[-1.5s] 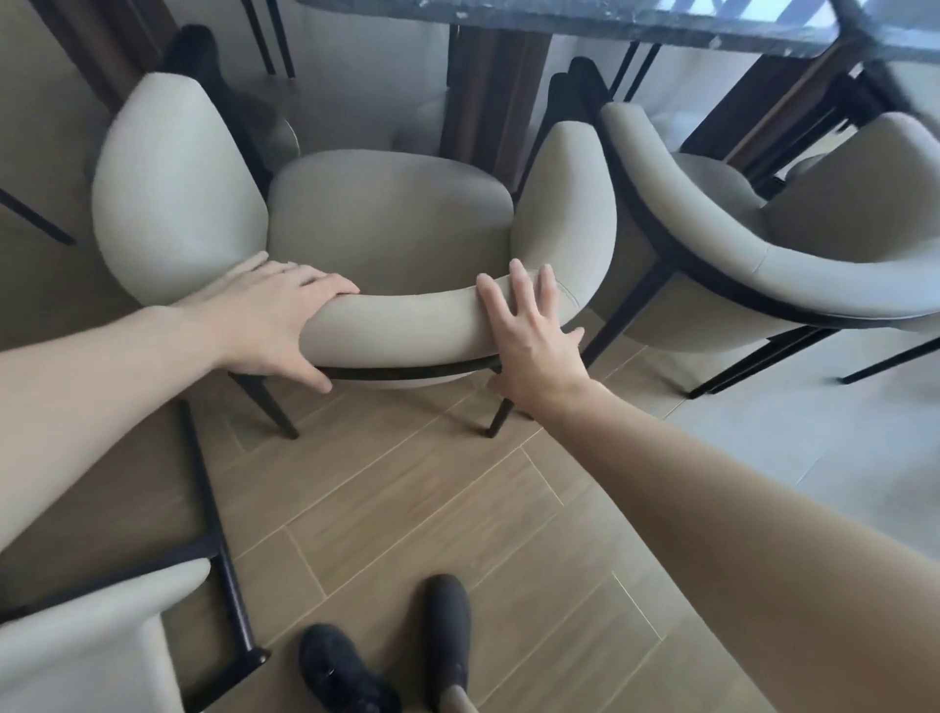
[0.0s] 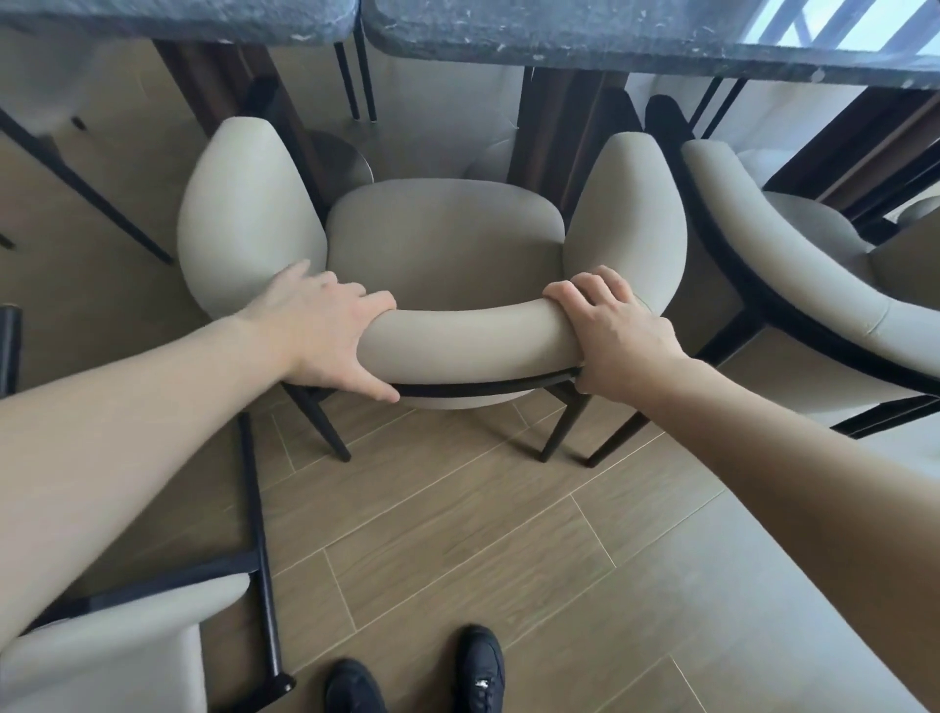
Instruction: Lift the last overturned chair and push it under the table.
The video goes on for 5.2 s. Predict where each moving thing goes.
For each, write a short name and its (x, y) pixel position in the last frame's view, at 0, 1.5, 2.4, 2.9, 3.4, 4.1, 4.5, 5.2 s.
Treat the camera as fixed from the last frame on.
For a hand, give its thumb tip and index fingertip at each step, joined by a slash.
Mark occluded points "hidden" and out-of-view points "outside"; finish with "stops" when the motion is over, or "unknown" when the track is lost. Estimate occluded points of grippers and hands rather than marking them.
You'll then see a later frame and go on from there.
beige armchair with black frame: (125, 647) (125, 647) (125, 647) (113, 647) (108, 655) (79, 657) outside (65, 611)
beige armchair with black frame: (441, 279) (464, 283) stops

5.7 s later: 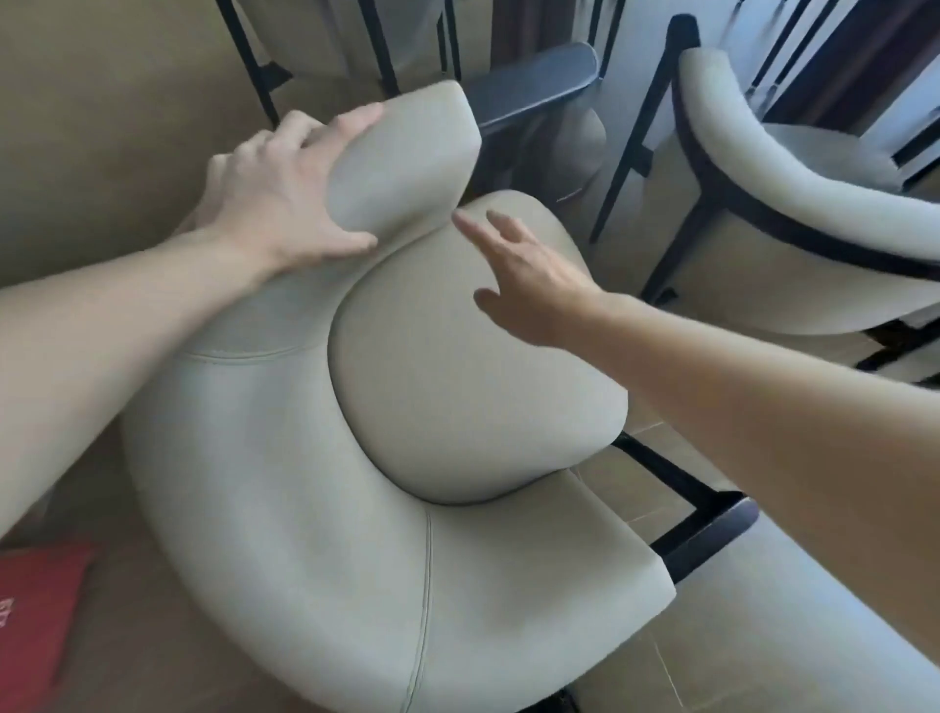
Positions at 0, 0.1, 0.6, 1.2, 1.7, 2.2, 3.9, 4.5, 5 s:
beige armchair with black frame: (426, 412) (412, 378) (379, 339) (351, 293) (322, 262) (341, 259) (433, 161) (442, 151) (434, 147)
left hand: (377, 237)/(370, 96) (365, 220)/(357, 81) (289, 190)/(302, 80) (312, 328)/(345, 296) (286, 335)/(310, 325) (257, 391)/(331, 325) (357, 238)/(362, 195) (368, 223)/(384, 189) (351, 214)/(371, 171)
right hand: (490, 315)/(467, 230) (512, 387)/(506, 325) (479, 434)/(485, 449) (444, 330)/(449, 349) (420, 304)/(420, 314) (440, 310)/(539, 306) (479, 257)/(492, 196) (502, 241)/(513, 185) (482, 233)/(498, 176)

